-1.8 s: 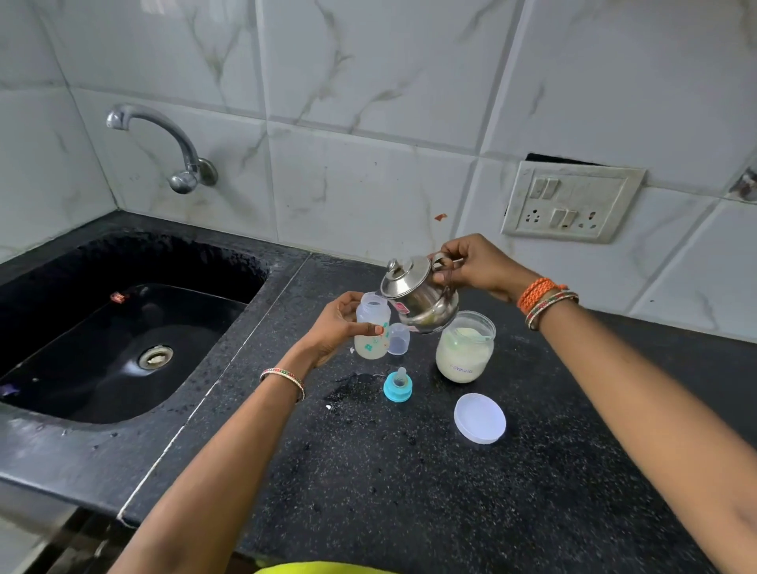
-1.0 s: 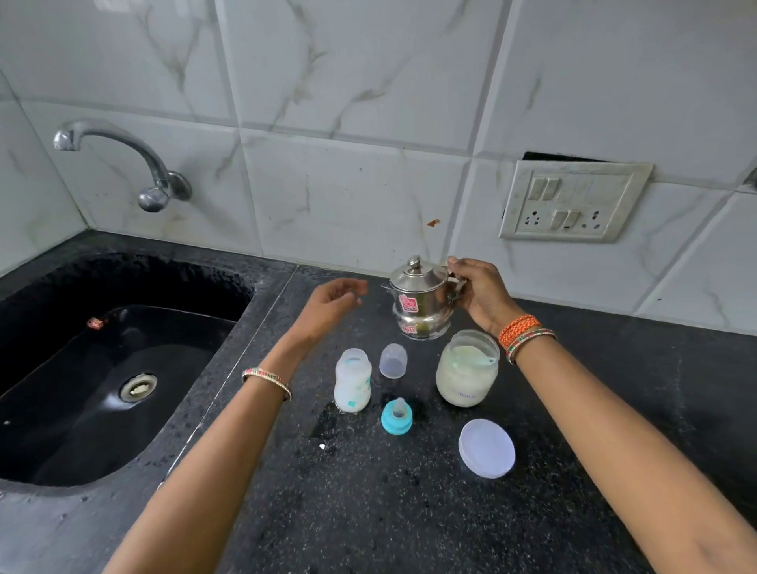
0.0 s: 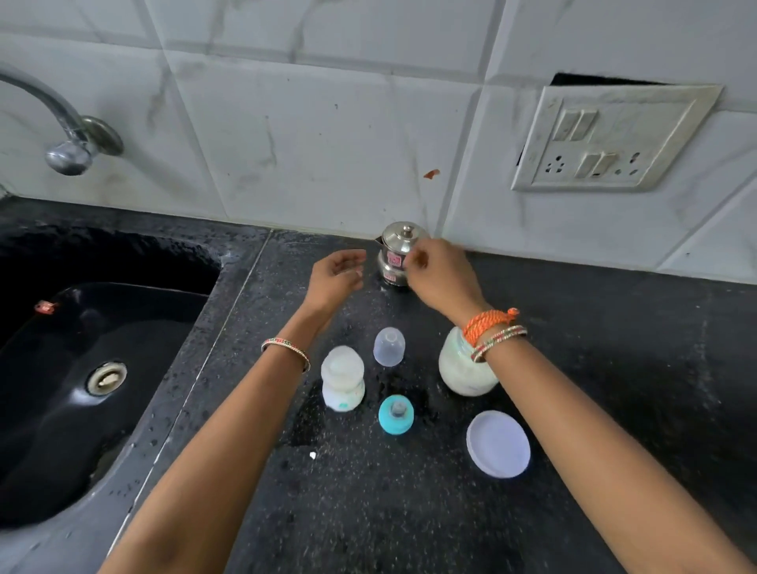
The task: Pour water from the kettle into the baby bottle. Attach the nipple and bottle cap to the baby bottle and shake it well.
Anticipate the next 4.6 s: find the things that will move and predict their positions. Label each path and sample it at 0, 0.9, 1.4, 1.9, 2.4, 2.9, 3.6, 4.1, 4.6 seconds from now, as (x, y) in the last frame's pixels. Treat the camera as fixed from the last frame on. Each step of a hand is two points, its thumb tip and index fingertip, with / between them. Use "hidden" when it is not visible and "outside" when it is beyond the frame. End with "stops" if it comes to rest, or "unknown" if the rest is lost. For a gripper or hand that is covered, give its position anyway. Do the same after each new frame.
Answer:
patterned plastic baby bottle: (343, 379) (349, 387) (349, 387) (346, 378) (349, 383) (351, 386) (345, 409) (352, 442) (359, 406)
nipple with blue ring: (396, 413) (341, 361) (344, 367) (342, 353) (348, 350) (350, 355) (335, 360) (362, 347) (366, 332)
left hand: (358, 275)/(364, 256) (357, 403)/(350, 362) (358, 401)/(348, 360) (357, 394)/(344, 354) (363, 399)/(347, 356) (352, 406)/(351, 362) (362, 419)/(351, 368) (365, 443)/(415, 409) (393, 400)/(393, 368)
right hand: (414, 259)/(409, 265) (359, 381)/(334, 347) (333, 370)/(362, 360) (339, 378)/(349, 331) (335, 381)/(341, 339) (334, 379)/(330, 346) (327, 386)/(331, 346) (369, 369)/(297, 353) (324, 339)/(331, 346)

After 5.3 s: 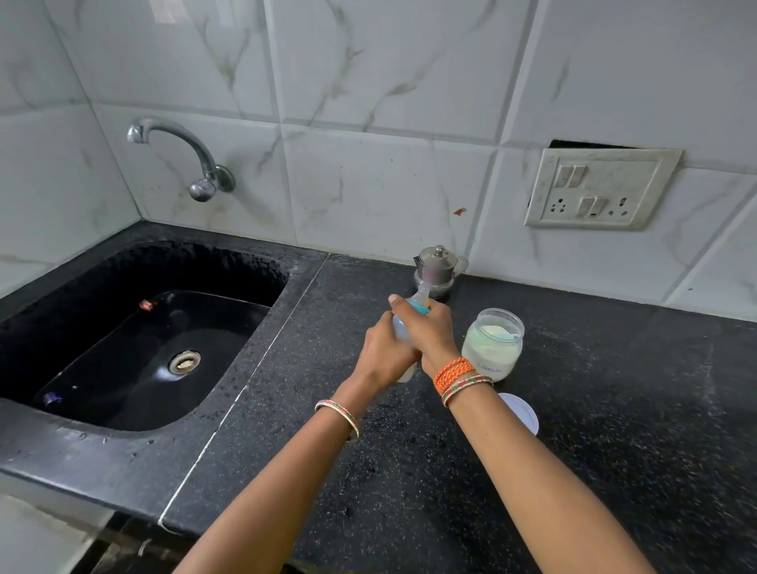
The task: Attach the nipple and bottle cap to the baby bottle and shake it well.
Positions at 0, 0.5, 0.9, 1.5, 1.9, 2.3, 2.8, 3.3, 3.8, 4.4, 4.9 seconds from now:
patterned plastic baby bottle: (405, 337) (397, 323) (347, 337) (372, 330) (378, 305) (379, 294) (369, 290) (408, 253) (405, 291) (485, 204) (454, 240)
nipple with blue ring: (418, 304) (401, 281) (350, 296) (381, 289) (387, 258) (387, 248) (388, 256) (437, 212) (428, 251) (538, 210) (513, 240)
clear bottle cap: (419, 340) (419, 340) (417, 340) (404, 254) (391, 241) (391, 228) (397, 242) (449, 195) (439, 233) (560, 213) (534, 242)
left hand: (428, 335)/(416, 325) (387, 296)/(413, 322) (332, 315)/(364, 340) (360, 306)/(387, 334) (374, 289)/(396, 315) (367, 288)/(391, 297) (338, 282)/(344, 285) (362, 246)/(374, 253) (384, 282)/(417, 308) (364, 256)/(381, 261) (367, 279)/(378, 278)
right hand: (391, 296)/(397, 307) (405, 255)/(384, 279) (405, 340)/(407, 318) (405, 242)/(409, 229) (393, 238)/(385, 218) (393, 227)/(390, 202) (387, 236)/(400, 225) (405, 222)/(463, 174) (405, 262)/(438, 217) (481, 201)/(551, 193) (443, 238)/(503, 214)

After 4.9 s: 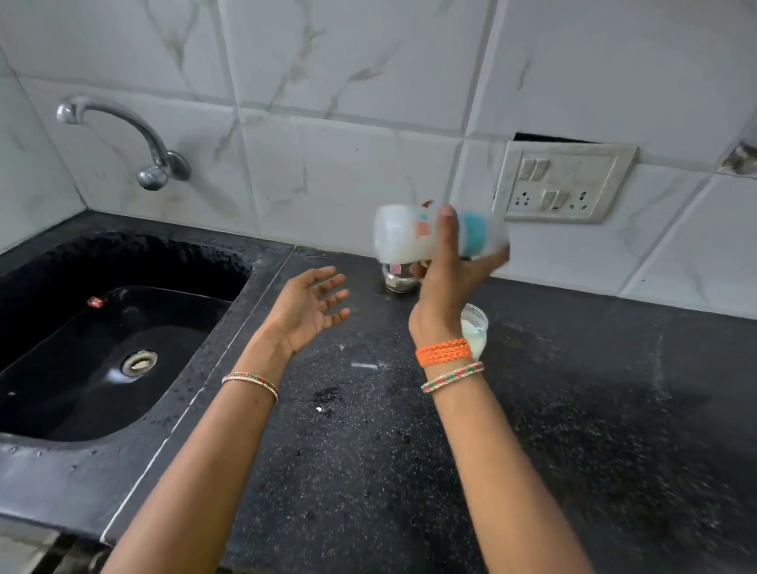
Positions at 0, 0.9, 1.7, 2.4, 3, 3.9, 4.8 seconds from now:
patterned plastic baby bottle: (414, 234) (373, 290) (345, 288) (388, 243) (390, 261) (411, 207) (417, 257)
nipple with blue ring: (473, 234) (389, 246) (360, 242) (436, 220) (422, 216) (460, 184) (433, 204)
clear bottle cap: (493, 237) (397, 225) (367, 220) (460, 213) (438, 198) (480, 178) (440, 187)
left hand: (329, 274)/(340, 273) (330, 276)/(340, 279) (334, 268)/(361, 276) (319, 271)/(342, 287) (338, 276)/(351, 281) (348, 271)/(359, 275) (375, 259)/(386, 265)
right hand: (403, 233)/(464, 208) (372, 247)/(406, 203) (339, 253)/(370, 189) (399, 225)/(451, 191) (393, 233)/(425, 182) (427, 183)/(464, 163) (421, 223)/(433, 176)

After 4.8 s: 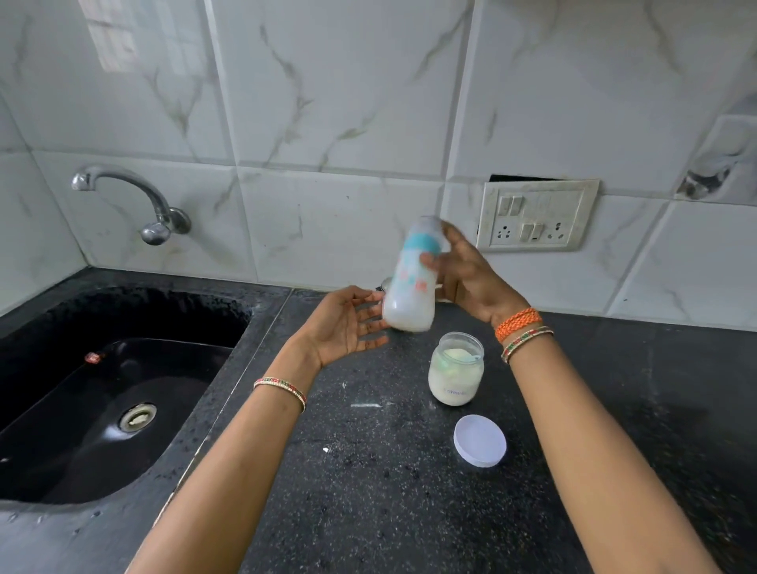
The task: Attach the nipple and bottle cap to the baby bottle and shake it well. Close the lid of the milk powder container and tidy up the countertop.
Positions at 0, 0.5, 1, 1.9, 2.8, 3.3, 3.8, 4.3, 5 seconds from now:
patterned plastic baby bottle: (412, 292) (404, 307) (397, 306) (421, 285) (390, 370) (356, 339) (385, 374) stops
nipple with blue ring: (422, 244) (418, 262) (417, 270) (464, 248) (391, 335) (360, 313) (384, 347) (389, 351) (389, 351)
clear bottle cap: (427, 228) (422, 246) (424, 256) (474, 241) (393, 318) (365, 303) (385, 336) stops
round lavender jar lid: (479, 440) (479, 440) (479, 440) (479, 440) (479, 440) (479, 440) (479, 440) (477, 439) (465, 335)
left hand: (372, 296)/(383, 301) (364, 300)/(375, 303) (376, 310)/(389, 321) (365, 317)/(374, 314) (357, 341)/(366, 337) (313, 349)/(322, 344) (342, 352)/(349, 346) (402, 393)/(409, 393) (440, 390)/(423, 361)
right hand: (413, 262)/(420, 219) (410, 275)/(420, 236) (406, 282)/(415, 256) (442, 236)/(458, 234) (371, 349)/(384, 317) (346, 319)/(364, 301) (372, 351)/(381, 331) (452, 421)/(476, 396) (451, 347)/(478, 337)

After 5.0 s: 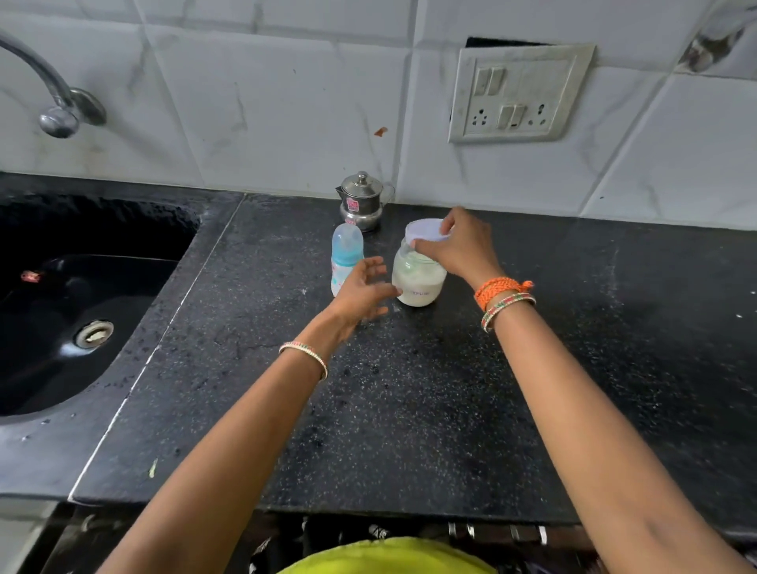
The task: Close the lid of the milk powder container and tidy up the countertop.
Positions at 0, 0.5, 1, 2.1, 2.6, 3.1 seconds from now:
clear jar of milk powder: (419, 271) (420, 275) (413, 276) (407, 278) (413, 277) (419, 213)
round lavender jar lid: (428, 232) (423, 245) (416, 252) (410, 249) (417, 242) (426, 187)
left hand: (401, 290)/(384, 263) (437, 283)/(403, 248) (430, 285)/(397, 250) (427, 293)/(396, 255) (417, 312)/(392, 264) (401, 268)/(390, 235)
right hand: (412, 244)/(441, 232) (409, 265)/(413, 233) (383, 219)/(411, 236) (386, 255)/(398, 234) (393, 250)/(405, 232) (407, 197)/(413, 172)

